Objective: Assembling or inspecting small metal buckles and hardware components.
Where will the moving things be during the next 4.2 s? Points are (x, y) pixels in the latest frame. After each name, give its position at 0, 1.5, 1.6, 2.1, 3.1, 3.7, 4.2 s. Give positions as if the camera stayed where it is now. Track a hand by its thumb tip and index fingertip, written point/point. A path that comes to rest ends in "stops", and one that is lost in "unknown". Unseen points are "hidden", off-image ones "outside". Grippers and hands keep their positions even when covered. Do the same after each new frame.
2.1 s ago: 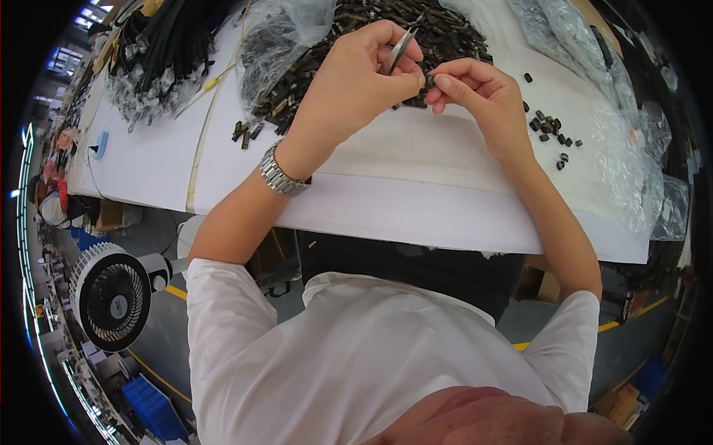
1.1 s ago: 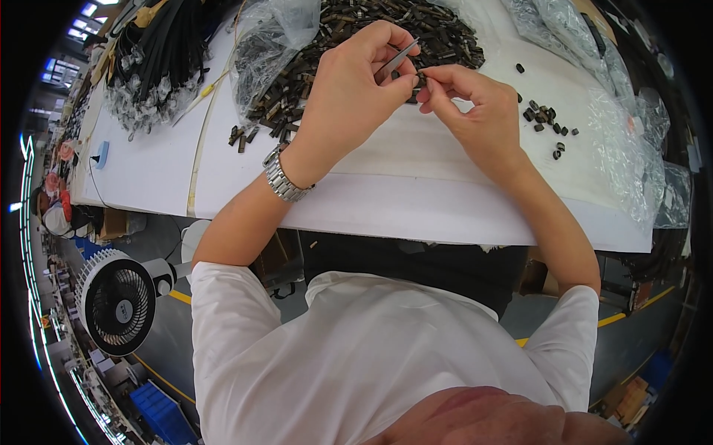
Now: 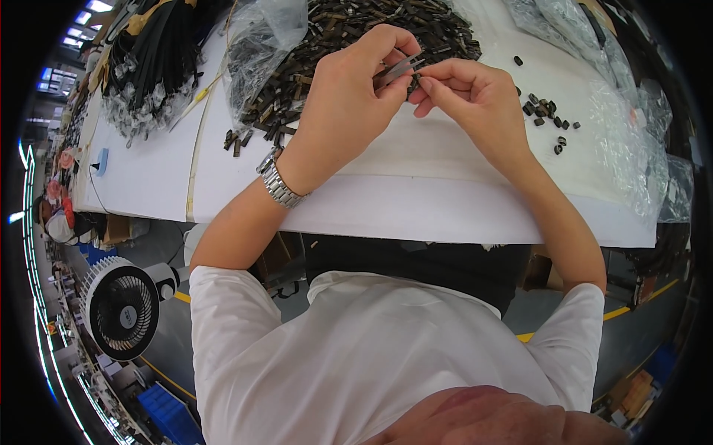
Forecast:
metal snips with yellow handle: (392, 72) (407, 84) (409, 88) (412, 77) hidden hidden hidden
small dark strap loop: (416, 81) (425, 81) (425, 87) (429, 71) (425, 74) stops
left hand: (408, 77)/(411, 52) (408, 89)/(409, 97) (412, 93)/(410, 101) (419, 86)/(421, 105) (415, 75)/(408, 100) (419, 73)/(419, 102) (418, 79)/(413, 109)
right hand: (430, 85)/(418, 80) (438, 78)/(429, 70) (437, 83)/(426, 79) (446, 69)/(436, 81) (439, 79)/(437, 73) (430, 84)/(418, 69) (432, 87)/(427, 77)

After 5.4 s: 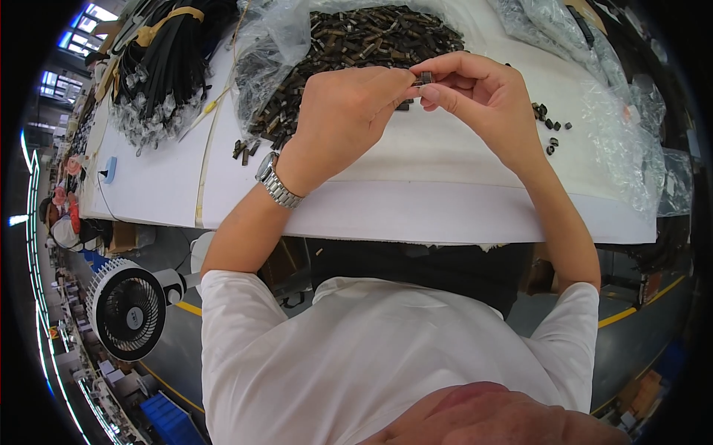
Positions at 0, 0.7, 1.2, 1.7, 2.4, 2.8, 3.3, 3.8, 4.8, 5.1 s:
metal snips with yellow handle: (412, 85) (376, 60) (383, 55) (408, 63) (400, 64) (399, 59) (400, 59) (436, 66) (422, 99) (411, 98)
small dark strap loop: hidden hidden (415, 86) (435, 72) (433, 76) (433, 70) (423, 76) (424, 79) (426, 85) (421, 83)
left hand: (405, 88)/(408, 77) (396, 65)/(395, 66) (403, 58)/(399, 60) (432, 71)/(426, 77) (426, 77)/(426, 84) (432, 70)/(425, 65) (422, 79)/(415, 76) (435, 83)/(423, 81) (417, 82)/(421, 78) (415, 85)/(412, 87)
right hand: (429, 90)/(418, 72) (426, 100)/(425, 84) (420, 87)/(422, 82) (446, 65)/(438, 66) (443, 70)/(437, 70) (444, 71)/(433, 79) (438, 78)/(431, 87) (444, 71)/(443, 78) (438, 71)/(421, 76) (427, 80)/(421, 85)

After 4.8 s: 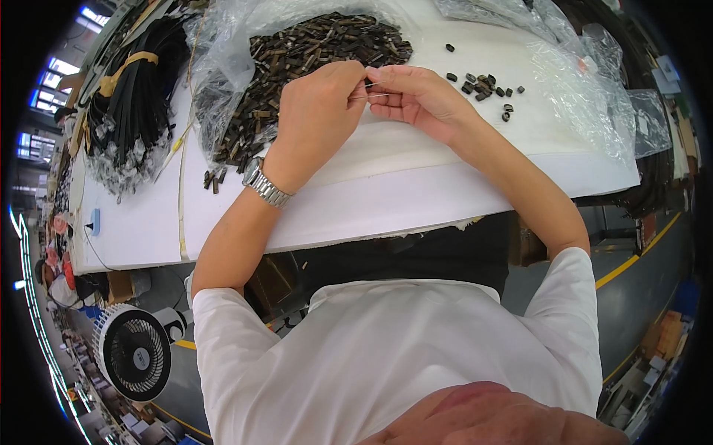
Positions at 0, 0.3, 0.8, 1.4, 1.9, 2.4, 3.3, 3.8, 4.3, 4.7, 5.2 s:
metal snips with yellow handle: (365, 97) (355, 98) (330, 75) (345, 75) (346, 64) (316, 67) (313, 72) (358, 58) (365, 70) (368, 79) (365, 81)
small dark strap loop: (368, 82) (362, 82) (371, 86) (375, 89) (369, 64) (372, 60) (373, 78) (382, 52) (371, 65) (368, 65) (364, 64)
left hand: (357, 82)/(360, 77) (356, 86)/(353, 88) (356, 86)/(356, 83) (377, 91)/(368, 92) (367, 73)/(358, 77) (362, 64)/(370, 59) (365, 70)/(367, 69) (353, 70)/(359, 51) (361, 86)/(357, 76) (365, 87)/(354, 85) (356, 86)/(352, 87)
right hand: (376, 67)/(363, 75) (367, 78)/(364, 84) (381, 79)/(372, 85) (381, 90)/(386, 90) (373, 67)/(376, 66) (382, 59)/(372, 52) (388, 67)/(366, 81) (398, 49)/(384, 57) (382, 57)/(373, 62) (379, 59)/(372, 65) (368, 69)/(365, 65)

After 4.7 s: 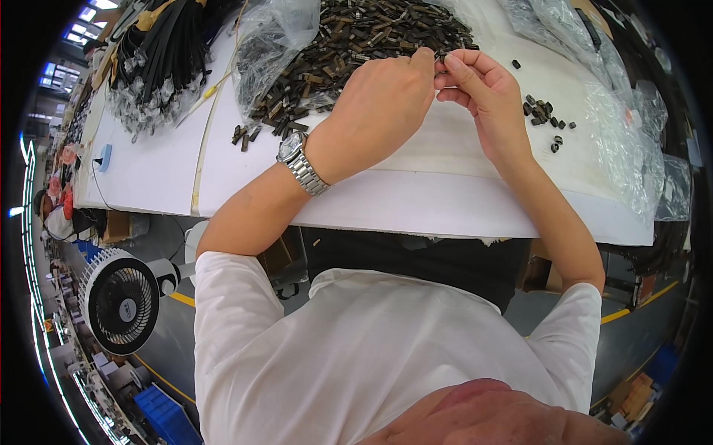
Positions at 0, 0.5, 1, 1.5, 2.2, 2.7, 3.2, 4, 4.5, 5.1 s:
metal snips with yellow handle: (438, 72) (434, 74) (430, 75) (427, 77) (432, 70) (452, 73) (422, 42) (415, 44) (412, 45) (407, 61)
small dark strap loop: (440, 59) (438, 57) (438, 61) (436, 78) (442, 68) (461, 72) hidden hidden hidden hidden
left hand: (434, 80)/(422, 74) (423, 76)/(419, 75) (418, 74)/(413, 75) (416, 74)/(416, 75) (432, 66)/(430, 94) (435, 71)/(449, 64) (423, 47)/(424, 56) (420, 35)/(413, 52) (422, 47)/(413, 59) (425, 59)/(421, 49)
right hand: (453, 56)/(443, 60) (442, 62)/(438, 58) (443, 71)/(443, 56) (450, 76)/(437, 67) (452, 75)/(444, 72) (468, 76)/(463, 63) (538, 101)/(542, 89) (427, 85)/(435, 79) (425, 85)/(430, 77) (444, 80)/(446, 81)

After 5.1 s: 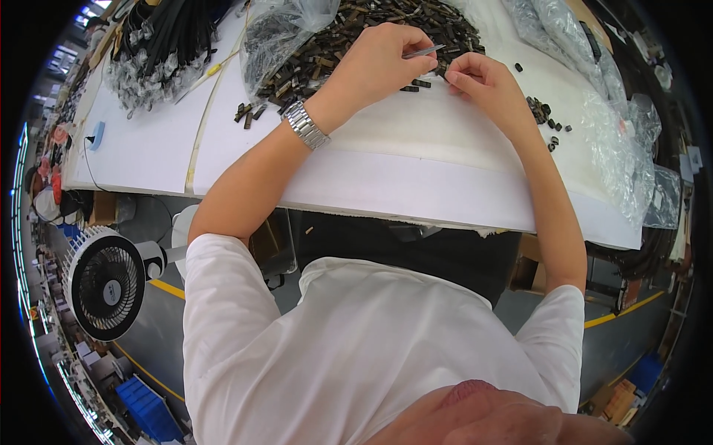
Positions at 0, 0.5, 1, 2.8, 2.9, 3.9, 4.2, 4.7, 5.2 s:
metal snips with yellow handle: (418, 53) (422, 50) (423, 48) (435, 70) (433, 70) (412, 49) (419, 56) (429, 55) (400, 28)
small dark strap loop: (444, 73) (444, 65) (445, 64) (452, 65) (451, 68) (444, 74) (447, 76) (440, 57) (445, 46)
left hand: (436, 53)/(431, 44) (441, 63)/(435, 56) (442, 64)/(439, 57) (436, 67)/(439, 56) (436, 69)/(442, 58) (444, 72)/(436, 71) (452, 81)/(442, 80) (437, 69)/(425, 64) (442, 49)/(441, 44)
right hand: (450, 76)/(451, 77) (454, 61)/(442, 66) (455, 63)/(443, 71) (461, 59)/(446, 63) (462, 58)/(446, 63) (454, 73)/(448, 75) (453, 80)/(452, 81) (441, 64)/(441, 63) (459, 49)/(452, 42)

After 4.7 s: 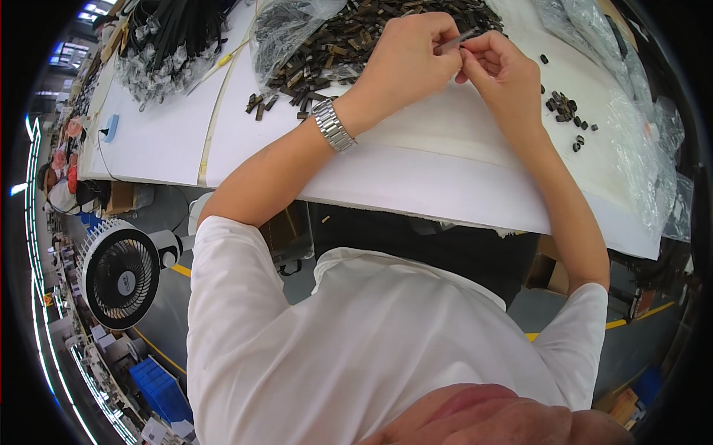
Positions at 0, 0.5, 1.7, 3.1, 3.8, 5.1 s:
metal snips with yellow handle: (449, 44) (416, 15) (416, 18) hidden (397, 64) (459, 62)
small dark strap loop: (461, 47) (466, 35) (475, 45) (473, 46) (458, 67) (468, 59)
left hand: (457, 60)/(445, 54) (462, 38)/(462, 33) (468, 37)/(467, 34) (443, 71)/(457, 45) (424, 65)/(432, 65) (458, 59)/(445, 79)
right hand: (461, 54)/(462, 53) (481, 39)/(473, 31) (483, 52)/(474, 49) (473, 56)/(479, 51) (470, 72)/(464, 59) (476, 67)/(477, 69)

